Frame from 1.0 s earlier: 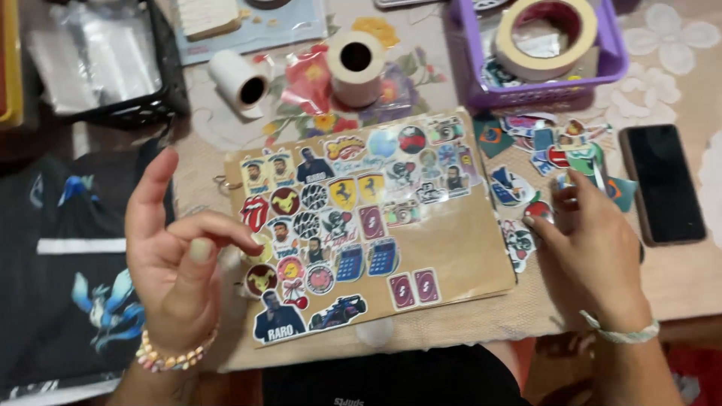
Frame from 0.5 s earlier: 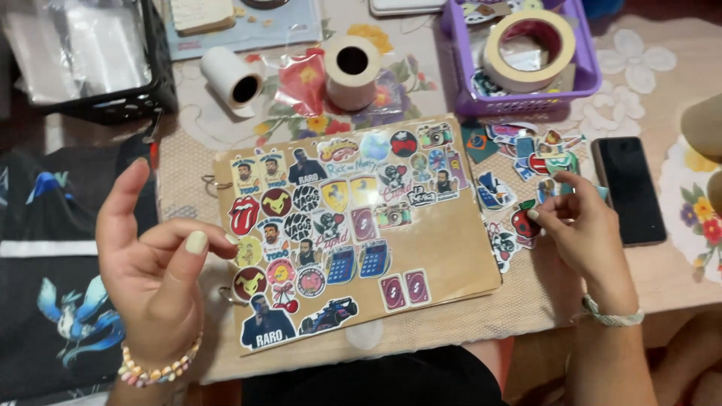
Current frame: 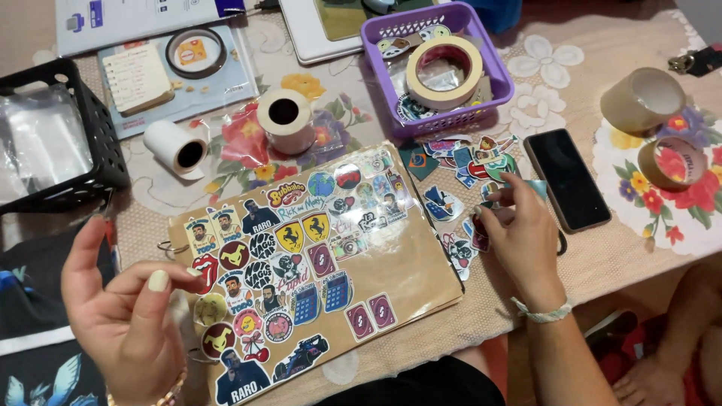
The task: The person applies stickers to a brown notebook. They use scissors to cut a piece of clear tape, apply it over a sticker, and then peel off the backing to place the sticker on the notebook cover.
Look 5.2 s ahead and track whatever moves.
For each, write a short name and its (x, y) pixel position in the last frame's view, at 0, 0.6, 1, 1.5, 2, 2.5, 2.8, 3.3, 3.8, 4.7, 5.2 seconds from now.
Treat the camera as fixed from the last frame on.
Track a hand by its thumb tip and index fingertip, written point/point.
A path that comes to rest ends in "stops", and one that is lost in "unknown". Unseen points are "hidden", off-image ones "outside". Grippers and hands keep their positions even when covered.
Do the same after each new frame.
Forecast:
Cupid sticker: (458, 250) (458, 250) (458, 250) (468, 221) (450, 231) (378, 317) (366, 359) (360, 372) (365, 385) (348, 289) (359, 264)
left hand: (158, 274)/(99, 226) (178, 249)/(113, 221) (148, 243)/(82, 220) (156, 243)/(92, 219) (160, 241)/(93, 215) (328, 329)/(303, 287) outside (307, 393)/(285, 391) outside/(349, 390) (338, 285)/(295, 183) (320, 297)/(291, 205)
right hand: (481, 209)/(499, 176) (422, 254)/(444, 204) (476, 231)/(493, 186) (470, 217)/(486, 170) (450, 246)/(437, 190) (445, 395)/(381, 306) (395, 381)/(386, 373) (419, 389)/(367, 352) (365, 391)/(408, 378) (371, 281)/(372, 266) (373, 261)/(367, 248)

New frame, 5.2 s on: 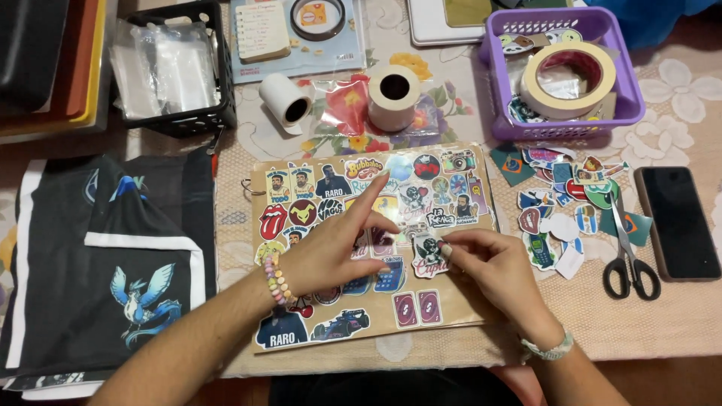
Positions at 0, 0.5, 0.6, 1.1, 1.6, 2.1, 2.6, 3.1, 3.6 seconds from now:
Cupid sticker: (428, 253) (420, 258) (422, 257) (418, 257) (418, 257) (415, 262) stops
left hand: (387, 272)/(384, 176) (380, 285)/(397, 214) (380, 285)/(397, 214) (379, 284)/(395, 212) (379, 284)/(395, 212) (381, 283)/(401, 223) (382, 282)/(401, 223) (380, 281)/(397, 219) (383, 287)/(407, 236)
right hand: (444, 253)/(440, 239) (433, 260)/(432, 243) (434, 257)/(433, 242) (430, 257)/(429, 242) (430, 258)/(427, 245) (427, 262)/(428, 250) stops

